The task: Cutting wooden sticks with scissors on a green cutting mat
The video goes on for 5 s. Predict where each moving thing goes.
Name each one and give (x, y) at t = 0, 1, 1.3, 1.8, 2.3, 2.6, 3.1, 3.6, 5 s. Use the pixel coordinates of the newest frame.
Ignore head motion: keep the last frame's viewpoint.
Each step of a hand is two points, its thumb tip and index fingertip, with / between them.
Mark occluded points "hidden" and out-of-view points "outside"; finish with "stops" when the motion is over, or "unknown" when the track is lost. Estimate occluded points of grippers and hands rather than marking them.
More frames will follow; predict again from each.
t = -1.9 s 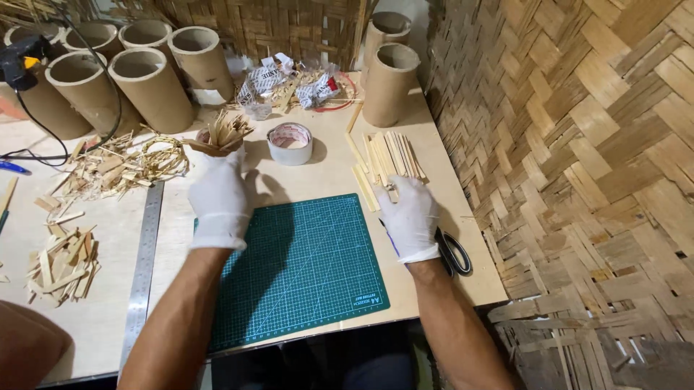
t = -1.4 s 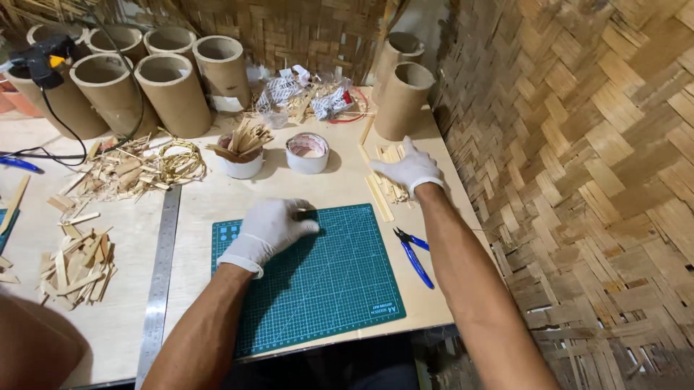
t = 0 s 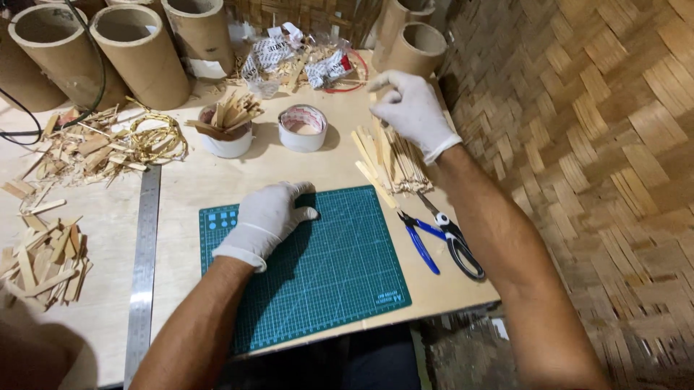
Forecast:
flat wooden stick: (376, 117) (401, 216) (401, 232) (283, 153) (261, 149) (302, 176) (283, 174) (257, 174) (321, 206)
black and white scissors: (449, 231) (449, 231) (449, 231) (449, 231) (445, 230) (454, 223) (318, 202) (300, 204) (375, 187)
left hand: (315, 215)/(311, 190) (338, 329)/(344, 276) (377, 252)/(370, 206) (298, 174)/(298, 168) (262, 164)/(274, 159) (302, 183)/(306, 181) (300, 176)/(304, 173) (278, 165)/(282, 173) (341, 212)/(339, 214)
right hand: (380, 108)/(368, 95) (409, 190)/(412, 183) (413, 203)/(420, 190) (427, 254)/(459, 207) (438, 248)/(448, 235) (434, 239)/(445, 222) (289, 192)/(285, 186) (299, 243)/(291, 234) (327, 209)/(338, 203)

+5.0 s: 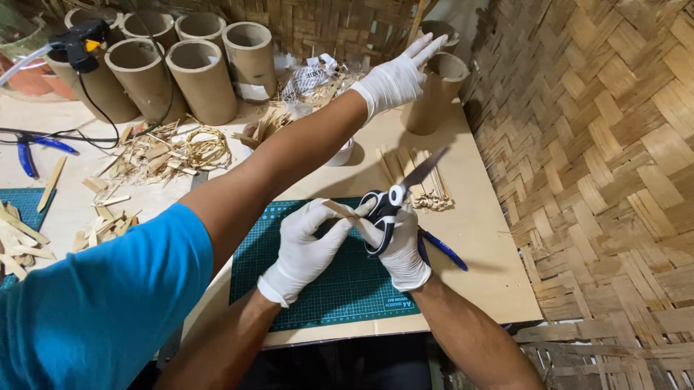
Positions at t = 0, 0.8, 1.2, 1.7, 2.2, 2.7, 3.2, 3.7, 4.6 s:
flat wooden stick: (340, 210) (291, 140) (291, 148) (291, 152) (291, 153) (291, 154) (290, 157) (312, 142) (300, 138)
black and white scissors: (395, 200) (354, 212) (350, 214) (348, 213) (344, 210) (344, 212) (343, 212) (355, 203) (341, 219)
left hand: (358, 216)/(356, 217) (319, 158)/(318, 170) (320, 162)/(317, 177) (320, 166)/(318, 179) (320, 164)/(317, 176) (321, 167)/(318, 180) (322, 171)/(322, 184) (329, 173)/(323, 156) (311, 168)/(316, 161)
right hand: (347, 215)/(357, 209) (358, 217)/(342, 218) (343, 237)/(337, 230) (341, 241)/(339, 240) (339, 237)/(344, 244) (335, 239)/(345, 243) (331, 238)/(350, 242) (351, 229)/(347, 240) (346, 243)/(331, 252)

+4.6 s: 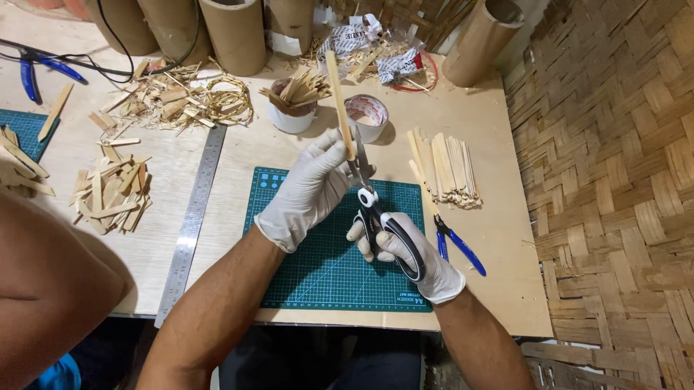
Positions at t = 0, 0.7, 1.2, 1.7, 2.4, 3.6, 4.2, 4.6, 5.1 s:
flat wooden stick: (340, 105) (360, 112) (363, 112) (366, 106) (339, 122) (340, 121) (341, 117) (337, 122) (316, 128)
black and white scissors: (370, 203) (372, 203) (371, 202) (372, 200) (361, 212) (352, 206) (351, 207) (358, 206) (430, 176)
left hand: (347, 142)/(353, 134) (359, 153)/(366, 145) (359, 152)/(366, 148) (363, 150)/(376, 153) (360, 159)/(348, 169) (366, 165)/(342, 173) (366, 162)/(341, 173) (361, 163)/(340, 172) (344, 155)/(339, 162)
right hand: (373, 230)/(351, 235) (364, 237)/(353, 235) (364, 234)/(355, 235) (366, 228)/(360, 235) (365, 234)/(355, 251) (357, 231)/(352, 242) (343, 237)/(357, 249) (367, 239)/(345, 240) (380, 210)/(382, 197)

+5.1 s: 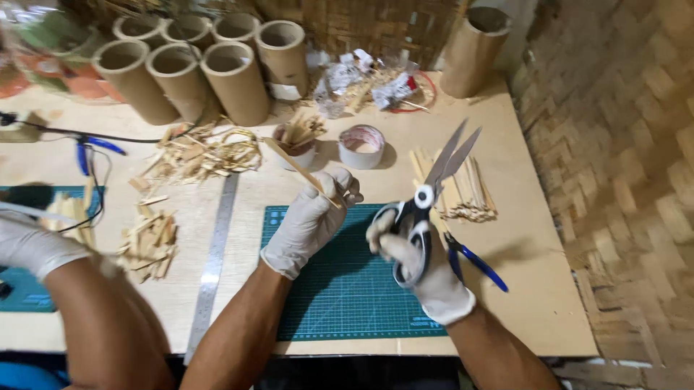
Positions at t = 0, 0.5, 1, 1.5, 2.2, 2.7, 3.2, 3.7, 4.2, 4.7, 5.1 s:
flat wooden stick: (303, 171) (351, 200) (357, 184) (359, 186) (362, 186) (336, 169) (320, 157) stops
black and white scissors: (422, 200) (427, 196) (442, 190) (439, 190) (433, 195) (393, 204) (376, 222) stops
left hand: (330, 192)/(329, 198) (379, 214)/(382, 221) (387, 206)/(380, 209) (390, 207)/(384, 214) (386, 212)/(382, 215) (364, 188)/(362, 195) (344, 174)/(346, 183) (354, 179)/(351, 187) (356, 181)/(352, 191) stops
right hand: (376, 240)/(377, 226) (382, 232)/(390, 221) (391, 221)/(399, 210) (388, 219)/(398, 209) (383, 215)/(395, 208) (368, 233)/(369, 229) (361, 255)/(363, 250) (363, 258)/(366, 255) (361, 256)/(368, 260) (358, 251)/(382, 259) (357, 249)/(384, 259)

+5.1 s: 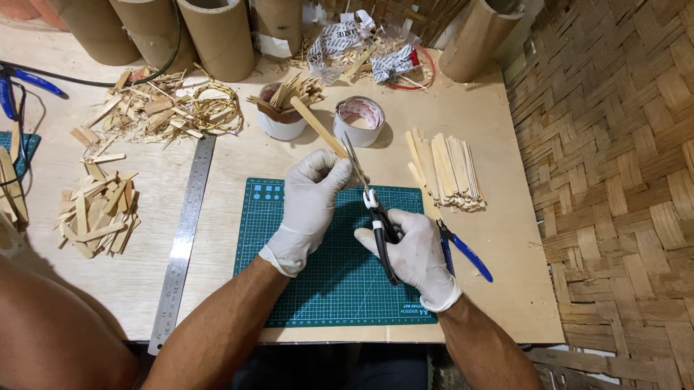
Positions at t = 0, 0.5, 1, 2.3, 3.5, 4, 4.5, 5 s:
flat wooden stick: (324, 132) (333, 137) (344, 124) (360, 119) (362, 124) (364, 124) (345, 108) (406, 158)
black and white scissors: (372, 204) (377, 205) (380, 198) (379, 201) (377, 201) (378, 201) (412, 182) (450, 183)
left hand: (357, 161)/(353, 173) (369, 164)/(362, 180) (372, 167)/(372, 172) (369, 162)/(366, 167) (367, 171)/(364, 182) (366, 172)/(364, 180) (359, 165)/(359, 164) (394, 202)/(394, 198)
right hand: (355, 233)/(381, 244) (354, 229)/(385, 239) (357, 222)/(382, 233) (367, 228)/(378, 251) (367, 227)/(383, 252) (364, 230)/(378, 247) (375, 214)/(374, 200) (399, 200)/(412, 192)

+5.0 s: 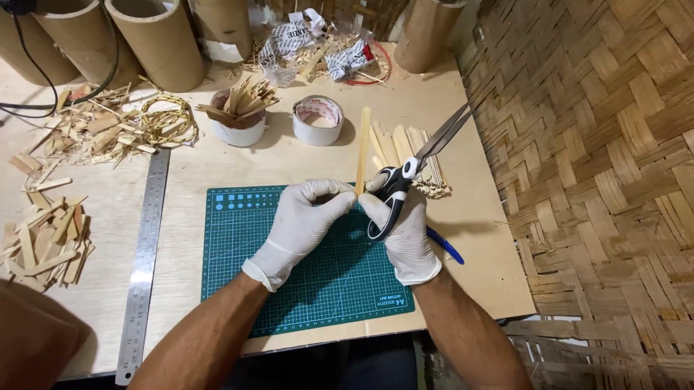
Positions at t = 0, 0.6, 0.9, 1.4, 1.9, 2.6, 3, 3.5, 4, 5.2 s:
flat wooden stick: (363, 152) (301, 166) (316, 182) (319, 192) (323, 198) (315, 193) (328, 202) (340, 191) (389, 186) (320, 177)
black and white scissors: (409, 172) (404, 178) (415, 193) (408, 202) (401, 206) (402, 210) (398, 201) (402, 201) (457, 156) (399, 162)
left hand: (357, 197)/(356, 193) (341, 178)/(334, 171) (354, 186)/(349, 182) (345, 192)/(336, 196) (352, 195)/(342, 202) (346, 184)/(339, 190) (356, 196)/(352, 196) (341, 195)/(328, 167) (380, 223)/(374, 219) (342, 175)/(329, 167)
right hand: (361, 194)/(373, 185) (348, 196)/(360, 186) (353, 193)/(373, 190) (355, 191)/(372, 195) (360, 190)/(374, 194) (362, 188)/(376, 191) (364, 187)/(377, 191) (366, 188)/(382, 189) (393, 179)/(413, 174) (354, 195)/(363, 185)

